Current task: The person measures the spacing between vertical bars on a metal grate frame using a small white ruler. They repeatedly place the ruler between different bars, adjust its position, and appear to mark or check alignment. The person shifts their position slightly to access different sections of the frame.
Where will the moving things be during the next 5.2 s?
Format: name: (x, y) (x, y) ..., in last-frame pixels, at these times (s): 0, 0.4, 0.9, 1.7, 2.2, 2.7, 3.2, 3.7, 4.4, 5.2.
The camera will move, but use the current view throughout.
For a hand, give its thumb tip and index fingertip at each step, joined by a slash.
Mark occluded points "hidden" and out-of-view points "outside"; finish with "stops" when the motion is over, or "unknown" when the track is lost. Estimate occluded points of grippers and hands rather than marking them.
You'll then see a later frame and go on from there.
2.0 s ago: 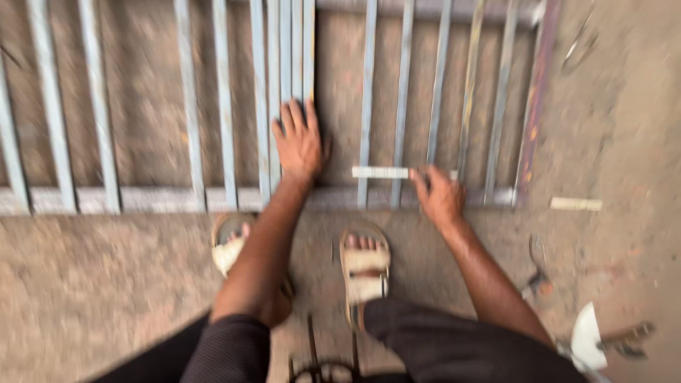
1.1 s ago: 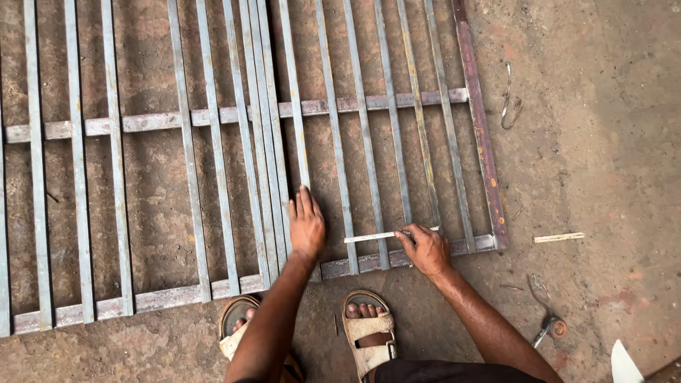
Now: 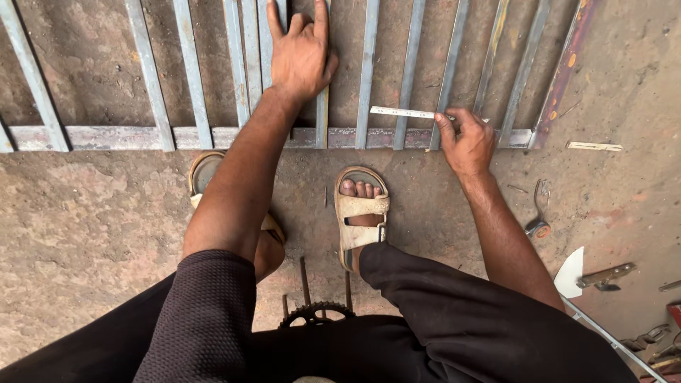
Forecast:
small white ruler: (428, 115) (421, 122) (419, 122) (411, 121) (402, 125) (401, 127) (394, 131) (394, 133) (393, 135) (409, 130)
grey metal bar with yellow marks: (322, 69) (325, 61) outside (334, 53) (334, 58) (337, 53) (335, 57) (335, 58) (335, 60) outside
left hand: (331, 54)/outside (333, 54)/outside (342, 70)/(314, 22) (340, 79)/(314, 37) (342, 76)/(318, 38) (343, 75)/(321, 36) (343, 76)/(320, 38) (343, 73)/(320, 38) (343, 72)/(319, 36) (320, 59)/outside
right hand: (436, 116)/(448, 113) (429, 121)/(441, 119) (428, 124)/(439, 118) (418, 119)/(430, 115) (409, 124)/(419, 120) (408, 127)/(418, 124) (401, 131)/(411, 128) (401, 134)/(413, 131) (399, 135)/(411, 134) (423, 138)/(434, 133)

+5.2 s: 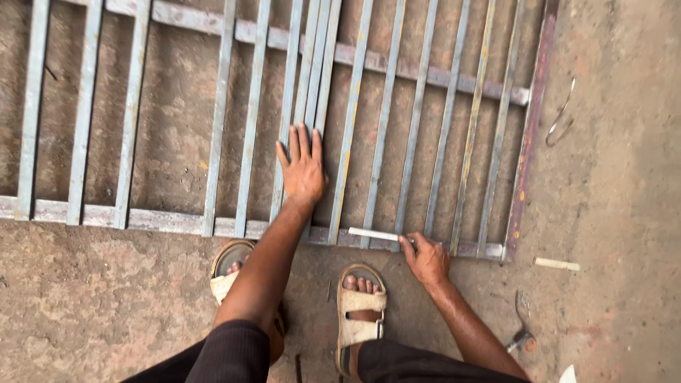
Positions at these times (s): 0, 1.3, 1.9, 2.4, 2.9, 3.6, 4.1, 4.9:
small white ruler: (389, 236) hidden hidden hidden hidden hidden hidden (337, 213)
grey metal bar: (322, 101) (322, 101) (324, 67) (282, 79) (262, 84) (305, 77) (321, 80) (305, 160)
bunch of grey metal bars: (304, 106) (304, 106) (288, 53) (216, 21) (202, 175) stops
left hand: (322, 179)/(314, 133) (315, 102)/(302, 51) (307, 99)/(294, 55) (265, 92)/(252, 50) (262, 86)/(260, 50) (309, 94)/(309, 57) (322, 94)/(321, 60) (299, 201)/(293, 203)
right hand: (401, 243)/(410, 240) (394, 35)/(399, 30) outside outside outside (487, 123)/(481, 124) (489, 129)/(484, 127) (361, 214)/(367, 211)

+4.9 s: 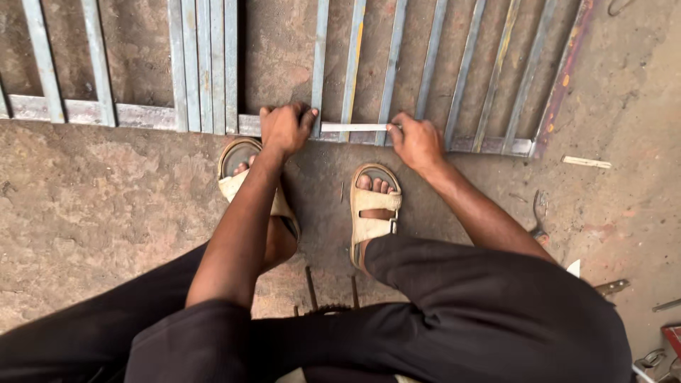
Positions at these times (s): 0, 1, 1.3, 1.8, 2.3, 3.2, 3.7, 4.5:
grey metal bar: (319, 62) (315, 64) (314, 67) (314, 64) (312, 63) (326, 138) stops
left hand: (315, 115)/(308, 117) (314, 111)/(307, 119) (314, 112)/(309, 121) (313, 109)/(306, 119) (314, 111)/(307, 119) (255, 28)/(252, 0) outside outside
right hand: (388, 129)/(395, 125) (381, 135)/(388, 133) (382, 136)/(387, 134) (380, 135)/(386, 134) (381, 136)/(387, 135) (449, 281)/(452, 275) (417, 340)/(420, 324) (392, 354)/(386, 328)

